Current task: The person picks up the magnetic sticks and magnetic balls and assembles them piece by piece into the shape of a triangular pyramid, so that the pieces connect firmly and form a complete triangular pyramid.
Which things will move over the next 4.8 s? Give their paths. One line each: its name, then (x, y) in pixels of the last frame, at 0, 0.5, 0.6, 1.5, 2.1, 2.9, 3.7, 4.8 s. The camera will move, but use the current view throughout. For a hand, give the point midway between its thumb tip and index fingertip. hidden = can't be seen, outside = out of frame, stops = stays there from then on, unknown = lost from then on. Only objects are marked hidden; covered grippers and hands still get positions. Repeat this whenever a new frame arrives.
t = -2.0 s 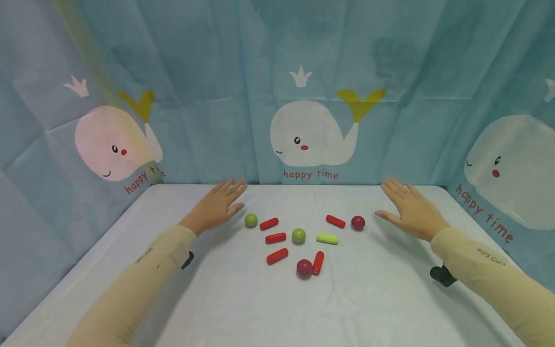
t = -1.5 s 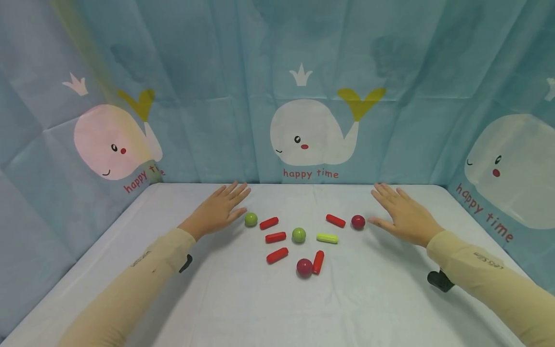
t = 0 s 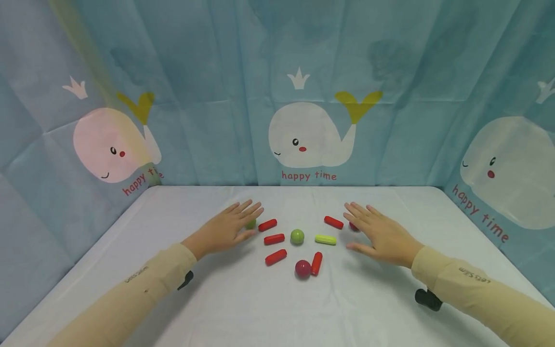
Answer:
red magnetic ball: (303, 269) (303, 269) (303, 269) (303, 269) (303, 269) (303, 269) (301, 266) (302, 252)
left hand: (253, 224) (258, 230) (258, 232) (269, 247) (269, 255) (271, 259) stops
right hand: (341, 231) (334, 238) (333, 240) (315, 254) (303, 259) (295, 266) (294, 270) (295, 252)

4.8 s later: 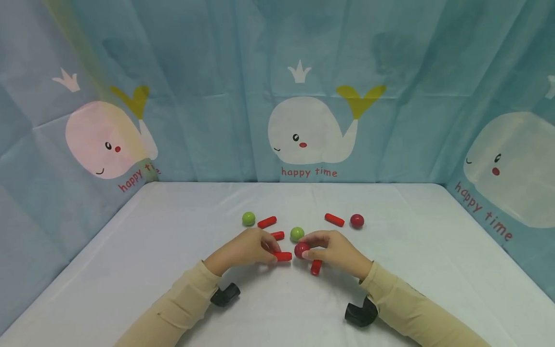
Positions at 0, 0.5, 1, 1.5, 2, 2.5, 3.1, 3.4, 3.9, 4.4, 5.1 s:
red magnetic stick: (281, 256) (283, 253) (286, 252) (285, 249) (285, 246) (287, 244) stops
red magnetic ball: (302, 251) (301, 250) (304, 250) (304, 248) (305, 246) (306, 244) stops
green magnetic ball: (248, 219) (248, 219) (248, 219) (248, 219) (248, 219) (248, 219) (243, 228) (241, 234) (248, 229) (267, 238) (271, 240)
left hand: (271, 261) (275, 258) (277, 257) (270, 241) (242, 211) (244, 218) (240, 227) (237, 235) (244, 230) (258, 236) (263, 238)
right hand: (295, 250) (295, 248) (296, 251) (296, 248) (297, 245) (298, 243) stops

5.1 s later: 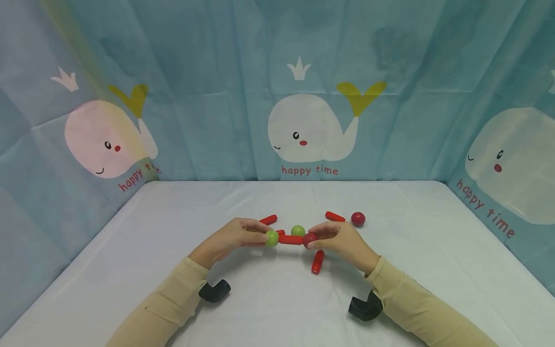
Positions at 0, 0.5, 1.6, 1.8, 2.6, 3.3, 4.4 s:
red magnetic stick: (291, 240) (292, 243) (301, 253) (303, 249) (308, 239) stops
red magnetic ball: (310, 241) (311, 247) (320, 265) (322, 260) (326, 251) stops
green magnetic ball: (271, 238) (273, 237) (285, 243) (286, 238) (294, 227) stops
left hand: (264, 236) (265, 236) (278, 241) (276, 234) (269, 236) (268, 244) (276, 240)
right hand: (303, 241) (301, 246) (299, 254) (301, 250) (307, 240) stops

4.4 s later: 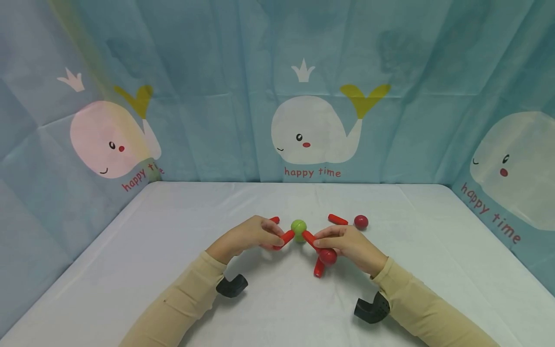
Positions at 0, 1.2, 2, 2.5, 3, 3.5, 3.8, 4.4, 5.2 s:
red magnetic stick: (312, 240) (321, 228) (326, 225) (326, 224) (322, 228) (320, 231) (313, 232) stops
red magnetic ball: (328, 255) (337, 243) (341, 240) (340, 240) (338, 244) (335, 246) (327, 244) (322, 245) (322, 244)
green magnetic ball: (298, 227) (310, 214) (314, 210) (314, 212) (311, 216) (307, 219) (300, 219) stops
red magnetic stick: (284, 240) (294, 224) (299, 220) (299, 220) (296, 226) (294, 230) (287, 229) stops
green magnetic ball: (300, 239) (300, 239) (301, 235) (294, 238) (278, 242) (279, 243) (272, 241) stops
left hand: (278, 242) (283, 240) (298, 232) (291, 239) (272, 245) (274, 245) (269, 242) (268, 242) (302, 259)
right hand: (310, 242) (321, 230) (324, 226) (323, 227) (320, 231) (318, 234) (314, 238) stops

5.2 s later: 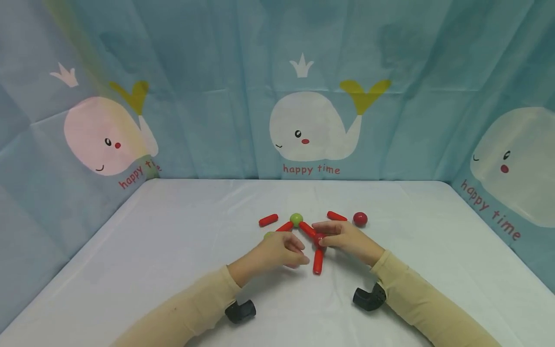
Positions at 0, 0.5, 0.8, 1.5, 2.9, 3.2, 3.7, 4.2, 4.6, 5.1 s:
green magnetic ball: (268, 236) (268, 236) (268, 236) (268, 236) (273, 241) (276, 244) stops
red magnetic stick: (318, 261) (318, 260) (318, 260) (306, 251) (299, 248) (297, 249) (298, 248) stops
left hand: (300, 256) (314, 266) (313, 268) (298, 258) (269, 241) (271, 244) stops
right hand: (310, 235) (312, 236) (312, 237) (312, 240) (310, 244) (309, 245) (308, 245) (308, 243) (309, 244) (325, 221)

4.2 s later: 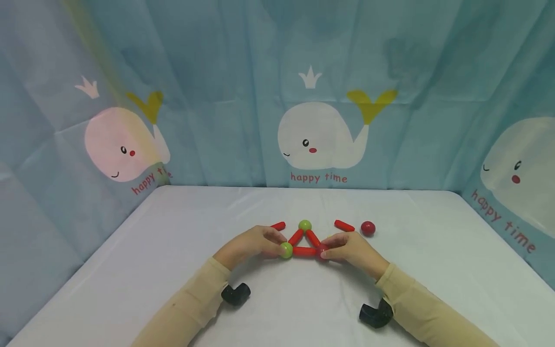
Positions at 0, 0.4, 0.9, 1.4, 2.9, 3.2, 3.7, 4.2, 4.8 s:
red magnetic stick: (344, 227) (344, 227) (344, 227) (344, 227) (344, 227) (341, 218) (333, 221) (325, 229) (317, 235)
right hand: (315, 252) (316, 252) (333, 229) (339, 211) (336, 225) (334, 219) (326, 220) (319, 226) (312, 232)

